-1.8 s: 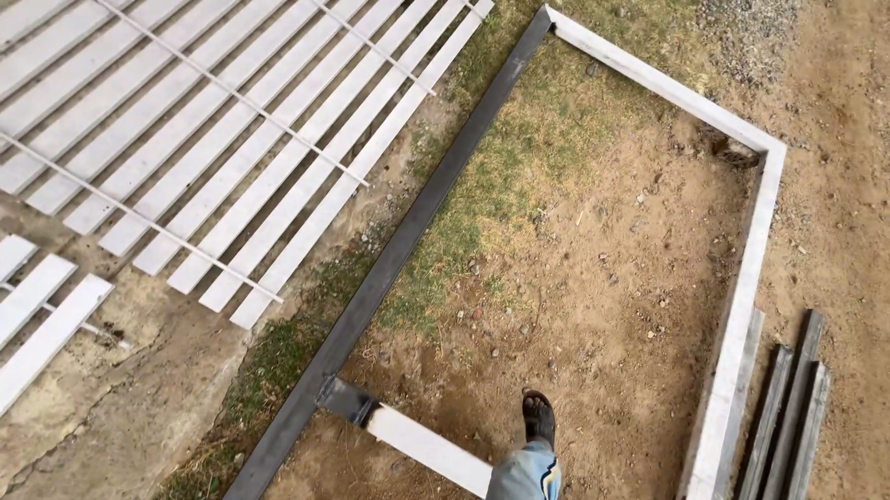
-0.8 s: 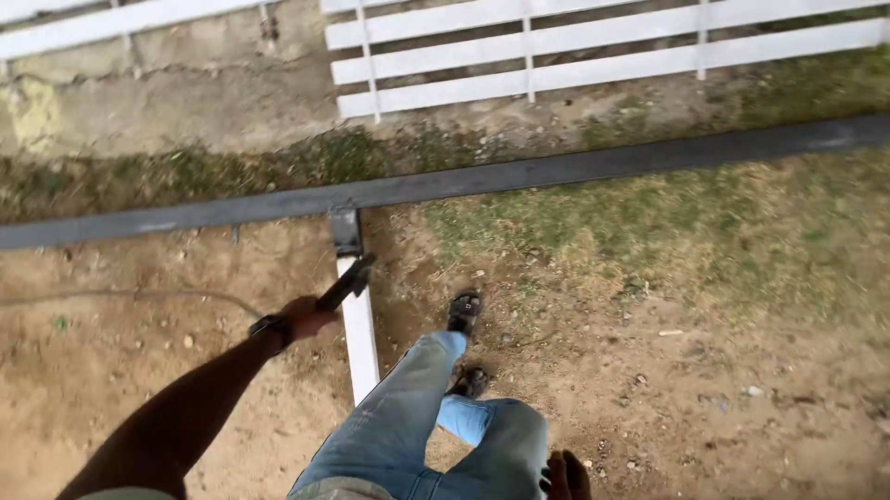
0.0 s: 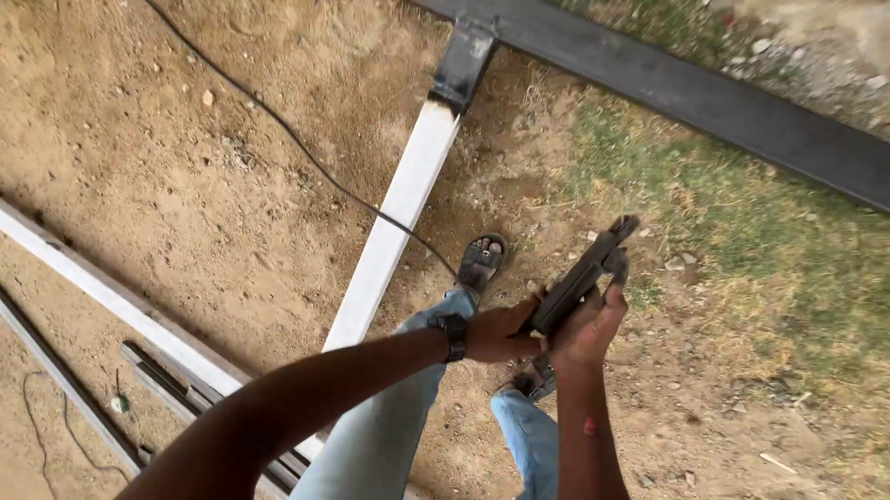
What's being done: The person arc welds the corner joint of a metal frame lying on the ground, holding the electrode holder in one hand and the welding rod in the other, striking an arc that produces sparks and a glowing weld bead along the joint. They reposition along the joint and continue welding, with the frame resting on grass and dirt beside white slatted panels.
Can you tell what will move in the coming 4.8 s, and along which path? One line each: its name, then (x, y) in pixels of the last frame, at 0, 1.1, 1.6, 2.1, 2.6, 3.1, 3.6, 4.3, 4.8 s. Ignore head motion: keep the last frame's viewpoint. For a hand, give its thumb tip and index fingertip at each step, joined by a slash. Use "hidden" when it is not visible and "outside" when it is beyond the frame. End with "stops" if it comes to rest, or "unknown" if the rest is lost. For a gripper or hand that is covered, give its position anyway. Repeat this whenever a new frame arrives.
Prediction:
black electrode holder: (584, 278) hidden hidden hidden outside outside outside outside outside
black welding cable: (320, 169) (398, 346) (385, 444) outside outside outside outside outside outside
left hand: (545, 347)/(537, 300) (396, 359)/(387, 355) (633, 478)/(614, 473) outside outside outside outside outside outside

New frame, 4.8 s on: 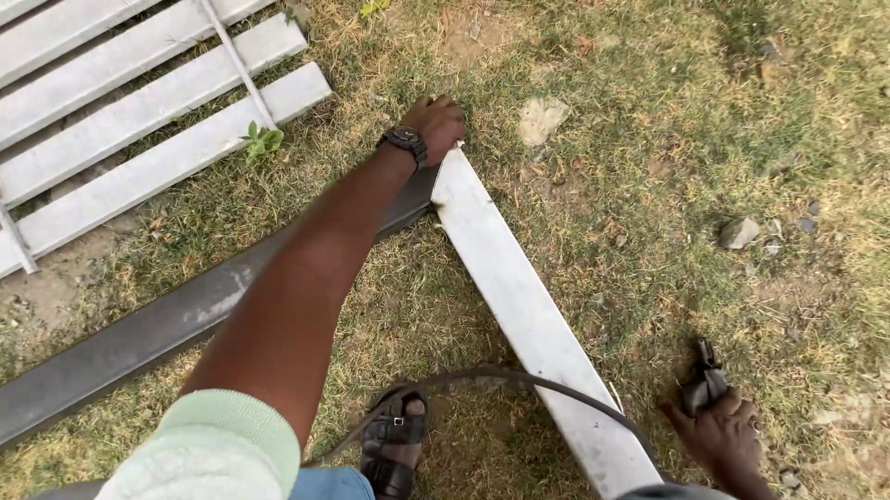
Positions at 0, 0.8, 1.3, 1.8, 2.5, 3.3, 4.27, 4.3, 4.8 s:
black electrode holder: (706, 385) (713, 375) (715, 376) (826, 247) (521, 262) (547, 242) (530, 263) (541, 258) (593, 307)
black welding cable: (487, 372) (487, 372) (487, 372) (482, 352) (463, 341) (482, 336) (454, 332) (453, 333) (450, 345)
bunch of welding rods: hidden hidden hidden hidden outside (440, 131) (339, 47) (307, 34) (223, 151)
single welding rod: hidden hidden hidden hidden hidden (466, 165) (401, 147) (421, 136) (514, 171)
right hand: (666, 403)/(740, 392) (667, 396)/(742, 386) (671, 396)/(743, 382) (737, 302)/(778, 293) (515, 275)/(517, 270) (533, 271)/(542, 245) (553, 248)/(521, 248) (563, 245)/(531, 243) (548, 329)/(600, 295)

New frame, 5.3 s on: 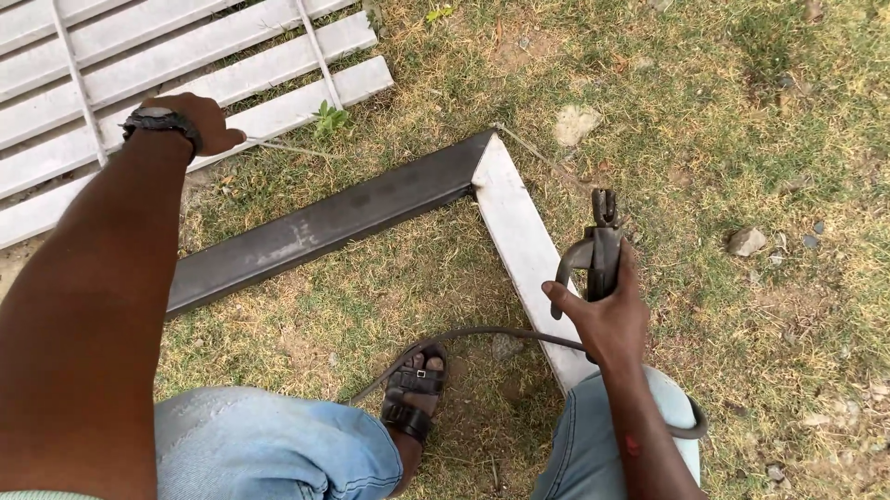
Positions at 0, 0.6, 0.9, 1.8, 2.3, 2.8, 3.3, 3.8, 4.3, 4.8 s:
black electrode holder: (601, 264) (601, 271) (610, 289) (602, 270) (593, 273) (609, 273) stops
bunch of welding rods: (264, 143) (259, 168) (262, 165) (261, 164) (287, 169) (285, 168) stops
single welding rod: (545, 158) (544, 168) (554, 176) (539, 166) (541, 175) (557, 176) (547, 169) (551, 171) (551, 165) (558, 173)
left hand: (244, 130)/(210, 131) (235, 159)/(217, 161) (238, 159)/(223, 158) (253, 156)/(222, 152) (261, 161)/(258, 159) (262, 162)/(255, 154) (261, 159)/(250, 156) (263, 161)/(249, 158) (257, 155)/(248, 156) (266, 162)/(249, 157)
right hand: (544, 291)/(632, 247) (551, 298)/(623, 263) (604, 273)/(607, 277) (546, 298)/(631, 259) (537, 302)/(622, 259) (561, 294)/(622, 263) (556, 293)/(629, 264) (554, 294)/(612, 264) (554, 291)/(628, 258) (554, 295)/(622, 258)

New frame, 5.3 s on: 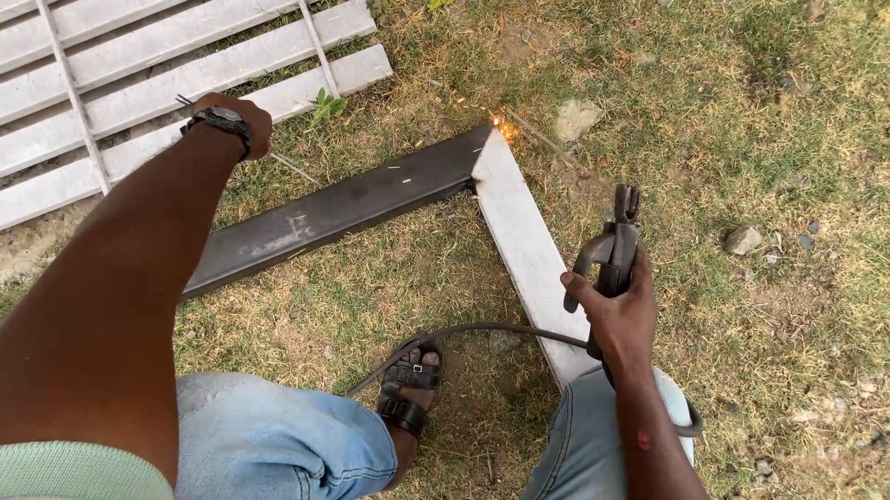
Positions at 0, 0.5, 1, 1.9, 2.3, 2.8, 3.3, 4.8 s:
black electrode holder: (617, 261) (608, 260) (619, 259) (603, 260) (604, 258) (599, 261) (608, 258) (668, 288)
single welding rod: (560, 151) (558, 163) (563, 152) (549, 162) (547, 158) (552, 166) (553, 157) (649, 155)
right hand: (564, 282)/(630, 252) (553, 287)/(623, 248) (561, 285)/(635, 250) (547, 287)/(626, 246) (548, 287)/(630, 246) (544, 290)/(627, 244) (548, 289)/(635, 245) (675, 262)/(663, 269)

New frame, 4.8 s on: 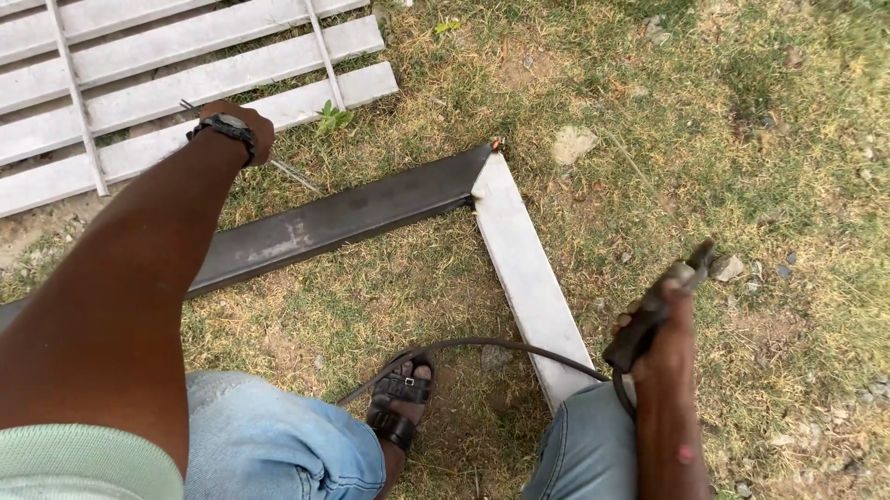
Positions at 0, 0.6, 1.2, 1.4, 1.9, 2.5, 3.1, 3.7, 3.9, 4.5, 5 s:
black electrode holder: (656, 306) (571, 278) (565, 279) (567, 279) (590, 276) (598, 281) (596, 283) (606, 281) stops
single welding rod: (642, 178) (528, 178) (524, 183) (526, 184) (539, 181) (544, 180) (550, 188) (555, 177) (551, 182) (552, 188) (556, 178)
right hand: (665, 281)/(652, 287) (527, 314)/(605, 257) (523, 317)/(595, 257) (523, 317)/(597, 255) (542, 307)/(608, 260) (553, 306)/(611, 268) (552, 308)/(602, 267) (572, 299)/(612, 270) (568, 301)/(610, 270) (563, 304)/(605, 273) (573, 299)/(611, 272)

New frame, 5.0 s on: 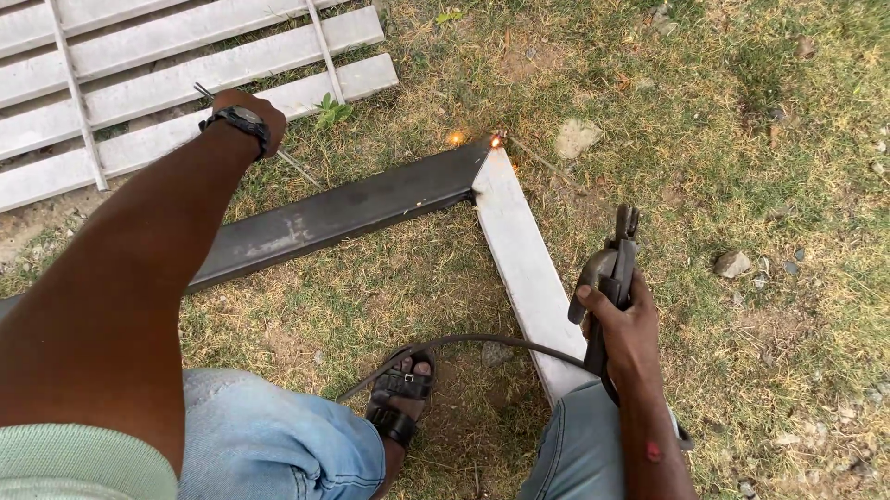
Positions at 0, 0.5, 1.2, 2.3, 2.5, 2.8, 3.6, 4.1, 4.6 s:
right hand: (579, 297)/(617, 270) (572, 302)/(611, 271) (571, 302)/(610, 270) (571, 301)/(611, 270) (565, 303)/(612, 268) (560, 303)/(609, 266) (558, 304)/(612, 265) (556, 303)/(604, 268) (572, 303)/(613, 270)

